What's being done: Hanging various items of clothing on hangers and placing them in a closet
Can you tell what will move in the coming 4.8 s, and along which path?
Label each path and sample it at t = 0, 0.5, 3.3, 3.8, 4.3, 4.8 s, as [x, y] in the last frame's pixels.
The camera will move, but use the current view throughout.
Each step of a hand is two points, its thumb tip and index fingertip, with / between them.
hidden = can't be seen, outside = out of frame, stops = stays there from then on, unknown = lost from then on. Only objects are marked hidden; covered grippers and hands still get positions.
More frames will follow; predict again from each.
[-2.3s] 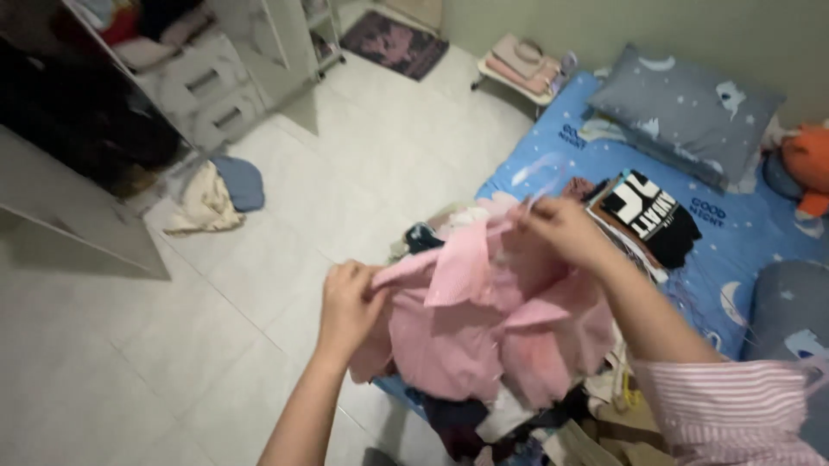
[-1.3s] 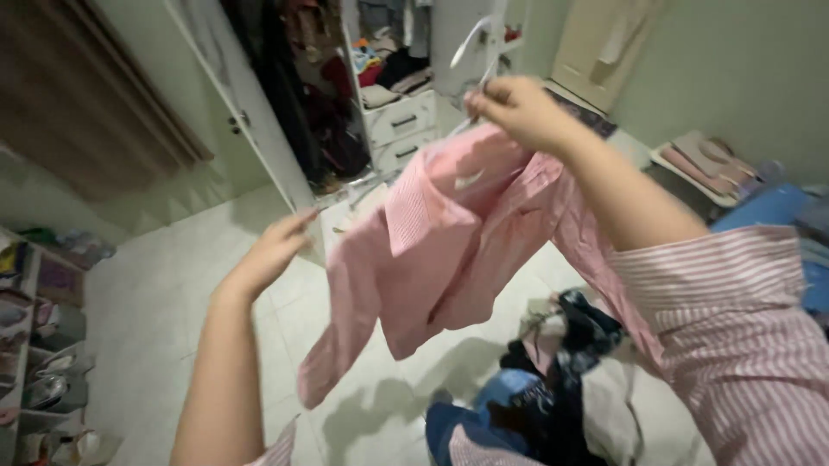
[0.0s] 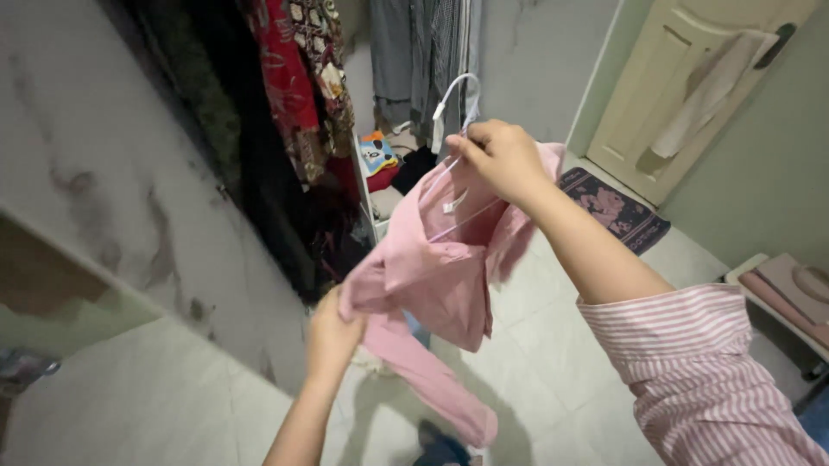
pink collared shirt: [440, 265] [479, 198] [357, 67] [357, 67] hidden hidden
thin lavender hanger: [459, 162] [485, 97] hidden hidden hidden hidden
left hand: [364, 321]/[347, 289] [297, 243]/[301, 232] unknown
right hand: [448, 147]/[470, 165] [478, 75]/[506, 92] [371, 102]/[365, 100] [463, 161]/[466, 161] outside outside

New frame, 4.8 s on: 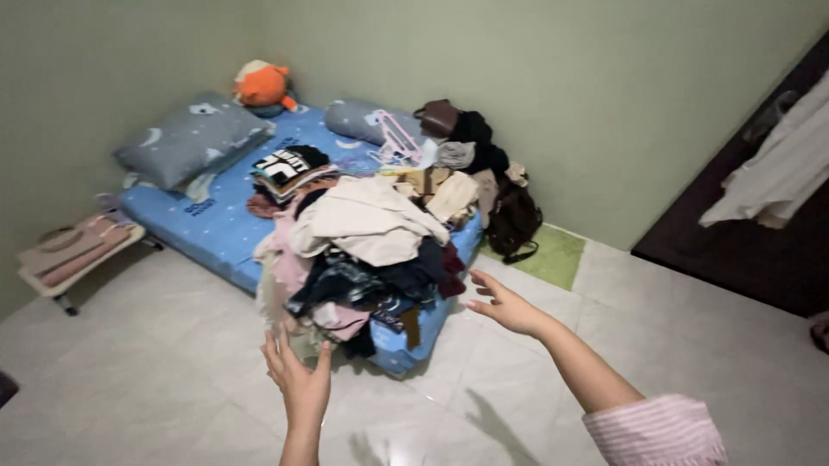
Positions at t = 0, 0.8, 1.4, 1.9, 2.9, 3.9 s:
cream striped blouse with lace: [367, 220] [370, 212] [358, 244] [355, 208] [347, 114] [343, 113]
left hand: [325, 347]/[278, 328] [422, 239]/[409, 229] [448, 255]/[434, 260] unknown
right hand: [468, 305]/[469, 272] [567, 218]/[563, 215] [516, 175]/[511, 180] [462, 160]/[458, 167] [351, 39]/[333, 29] [352, 22]/[342, 22]

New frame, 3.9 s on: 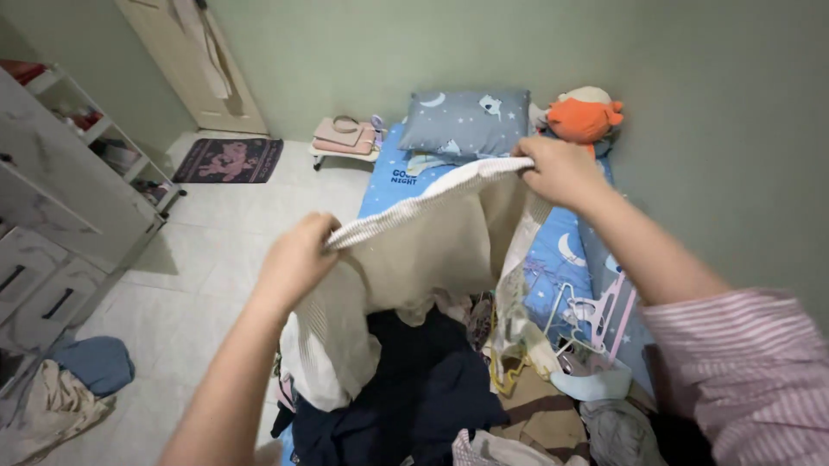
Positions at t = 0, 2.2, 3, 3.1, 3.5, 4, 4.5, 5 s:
cream striped blouse with lace: [414, 259] [333, 353] [400, 299] [399, 302] [390, 312] [395, 323] [358, 316] [396, 219]
green plastic hanger: [497, 297] [497, 297] [546, 342] [544, 333] [565, 277] [513, 282] [449, 282] [504, 151]
left hand: [336, 255]/[333, 231] [140, 406]/[137, 412] [267, 329]/[259, 341] [270, 324]/[264, 333] [283, 305]/[282, 311] [339, 269]/[334, 262] [412, 290]/[412, 285] [383, 254]/[289, 212]
right hand: [525, 174]/[517, 161] [491, 356]/[497, 345] [577, 361]/[577, 355] [573, 362]/[570, 361] [585, 320]/[577, 316] [516, 269]/[523, 298] [429, 276]/[431, 290] [483, 155]/[482, 178]

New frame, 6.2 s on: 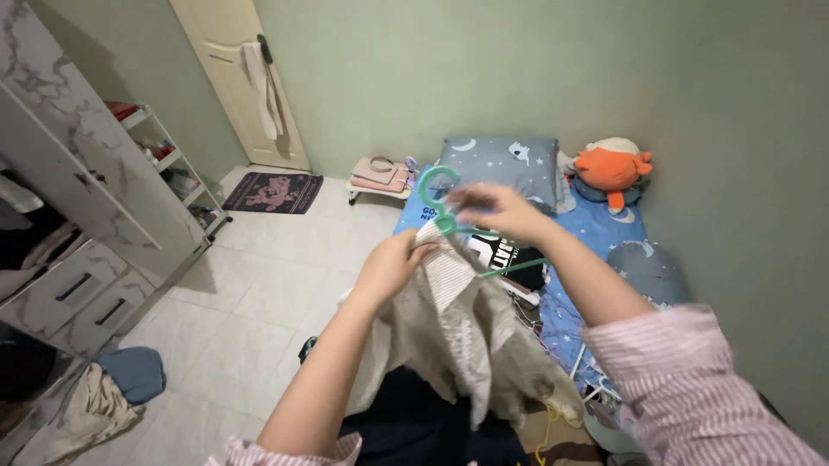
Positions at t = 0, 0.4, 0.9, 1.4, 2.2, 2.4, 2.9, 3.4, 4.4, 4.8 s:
cream striped blouse with lace: [447, 324] [426, 312] [396, 302] [384, 274] [401, 280] [422, 280] [434, 300] [399, 387] [410, 425] [412, 426]
green plastic hanger: [451, 236] [438, 210] [401, 197] [402, 176] [381, 153] [373, 166] [418, 187] [381, 311] [380, 362] [380, 362]
left hand: [434, 248]/[422, 245] [424, 219]/[417, 211] [381, 213]/[373, 200] [367, 188]/[352, 190] [376, 174]/[355, 162] [406, 196]/[338, 171] [382, 260]/[336, 205] [354, 339]/[336, 330] [374, 450]/[364, 452] [388, 447]/[384, 449]
right hand: [458, 226]/[451, 213] [467, 287]/[476, 264] [519, 177]/[511, 174] [511, 91]/[513, 97] [431, 177]/[426, 166] [435, 174]/[427, 161] [474, 193]/[471, 180] [420, 317]/[422, 287] [435, 429]/[436, 425] [433, 429]/[435, 426]

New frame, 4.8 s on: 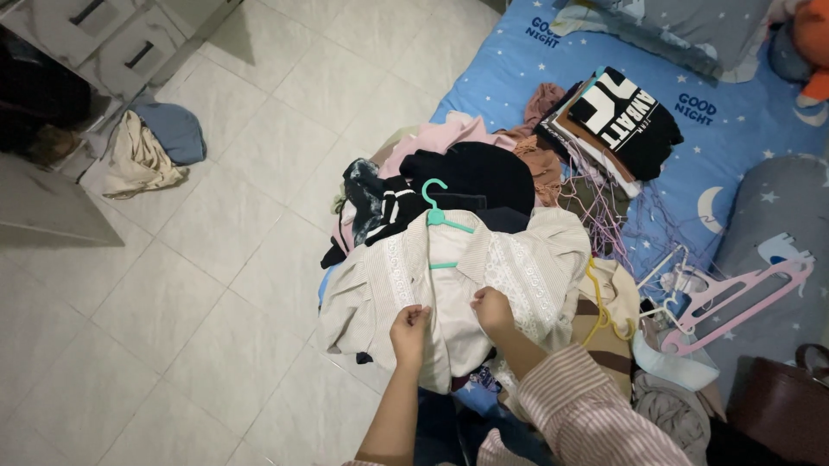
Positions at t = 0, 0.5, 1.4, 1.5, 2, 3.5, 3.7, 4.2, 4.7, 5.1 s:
left hand: [425, 309]/[420, 309] [441, 312]/[438, 313] [447, 316]/[447, 314] [450, 318]/[448, 313] [454, 317]/[453, 317] [445, 320]/[449, 321] [437, 312]/[439, 312] [455, 311]/[450, 314] [448, 318]/[447, 318] [443, 316]/[440, 316]
right hand: [474, 303]/[476, 300] [465, 305]/[464, 302] [454, 311]/[454, 308] [453, 311]/[454, 308] [456, 318]/[458, 310] [469, 313]/[471, 300] [471, 312]/[479, 293] [461, 312]/[460, 293] [457, 321]/[465, 298] [464, 320]/[468, 302]

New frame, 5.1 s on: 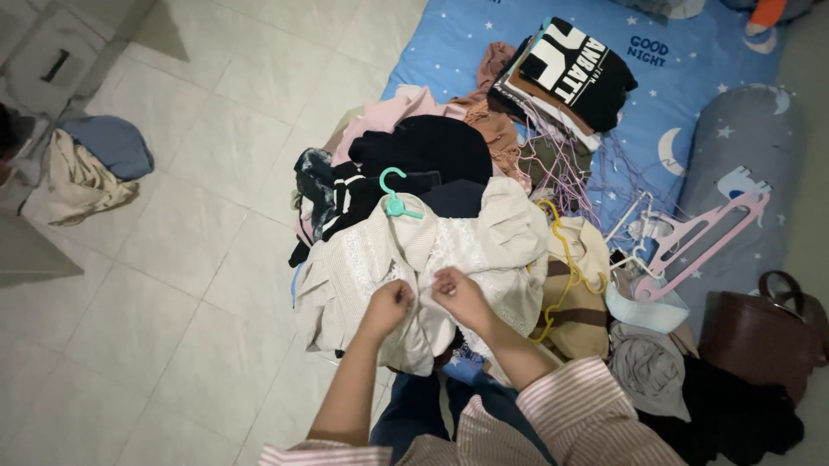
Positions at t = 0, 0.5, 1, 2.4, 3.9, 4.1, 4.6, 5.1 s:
cream striped blouse with lace: [417, 274] [419, 274] [419, 275] [411, 279] [573, 301] [596, 233] [663, 166] [172, 216]
green plastic hanger: [396, 207] [396, 207] [396, 207] [398, 210] outside outside hidden hidden
left hand: [413, 296]/[411, 296] [417, 299]/[416, 303] [417, 296]/[416, 299] [329, 285]/[315, 257] [283, 376]/[267, 326] [254, 377]/[253, 357] outside/[160, 455] outside
right hand: [434, 296]/[437, 278] [430, 292]/[428, 295] [428, 302]/[429, 298] [392, 229]/[403, 202] outside outside unknown

